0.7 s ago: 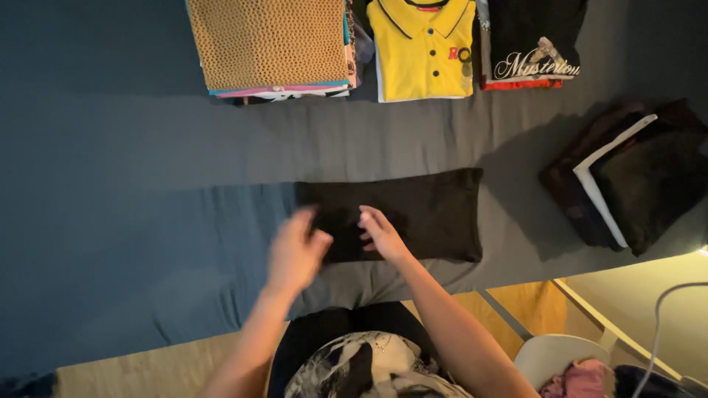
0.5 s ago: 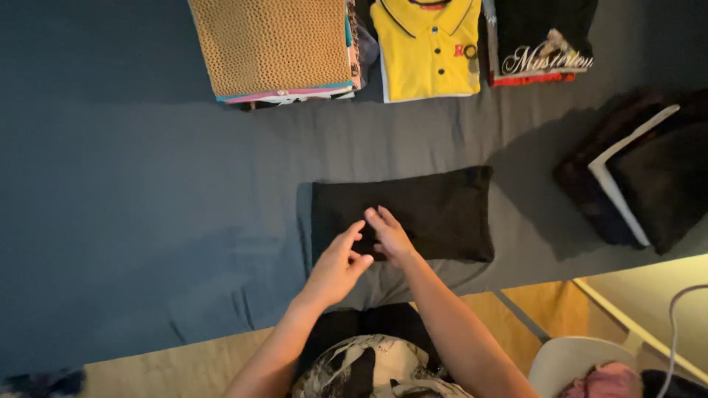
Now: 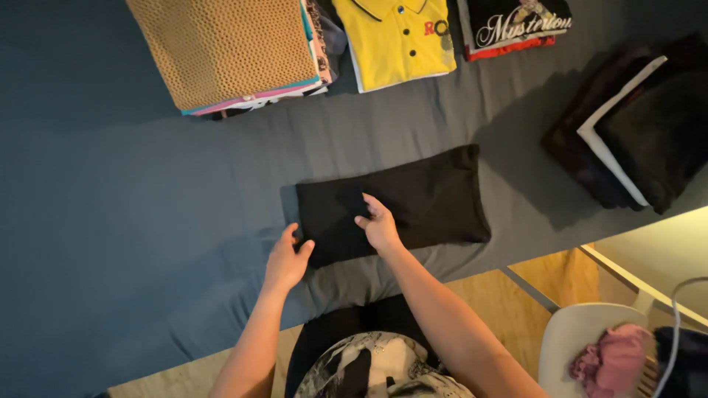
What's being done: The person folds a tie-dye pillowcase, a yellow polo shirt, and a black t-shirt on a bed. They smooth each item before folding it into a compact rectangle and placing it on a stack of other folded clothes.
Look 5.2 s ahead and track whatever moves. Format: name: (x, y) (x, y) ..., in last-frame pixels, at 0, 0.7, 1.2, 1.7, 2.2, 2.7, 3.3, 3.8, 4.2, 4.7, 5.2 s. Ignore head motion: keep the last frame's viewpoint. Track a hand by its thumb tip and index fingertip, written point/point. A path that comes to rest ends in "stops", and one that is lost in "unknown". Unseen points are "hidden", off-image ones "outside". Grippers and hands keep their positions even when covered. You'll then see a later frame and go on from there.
black buttoned shirt: (389, 208) (391, 207) (397, 206) (396, 204) (326, 197) (348, 201) (356, 201) (372, 169) (349, 184) (347, 185) (349, 190)
left hand: (311, 242)/(294, 228) (313, 226)/(296, 226) (321, 229)/(307, 226) (327, 215)/(308, 217) (246, 200)/(233, 199) (319, 220)/(317, 212) (325, 215)/(303, 207) (363, 213)/(370, 193) (346, 261)/(355, 244) (340, 232)/(328, 236) (330, 220)/(312, 222)
right hand: (355, 221)/(359, 195) (343, 222)/(352, 198) (371, 219)/(379, 196) (348, 237)/(347, 207) (319, 224)/(313, 205) (371, 187)/(376, 177) (392, 193)/(395, 185) (414, 164)/(380, 168) (425, 191)/(415, 195) (390, 202)/(397, 196) (385, 196)/(397, 192)

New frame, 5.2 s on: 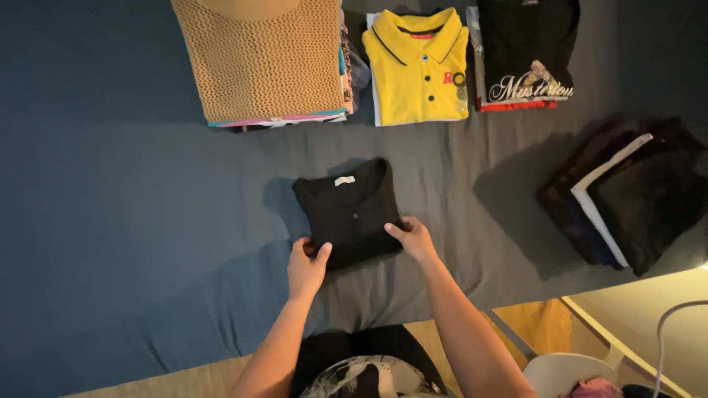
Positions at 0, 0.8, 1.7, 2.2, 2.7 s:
black buttoned shirt: (350, 216) (349, 210) (275, 45) stops
left hand: (330, 244)/(311, 243) (326, 226)/(317, 200) (210, 16)/outside (258, 2)/outside (268, 13)/outside
right hand: (384, 226)/(395, 223) (385, 217)/(389, 179) (305, 48)/outside (271, 32)/outside (273, 37)/outside

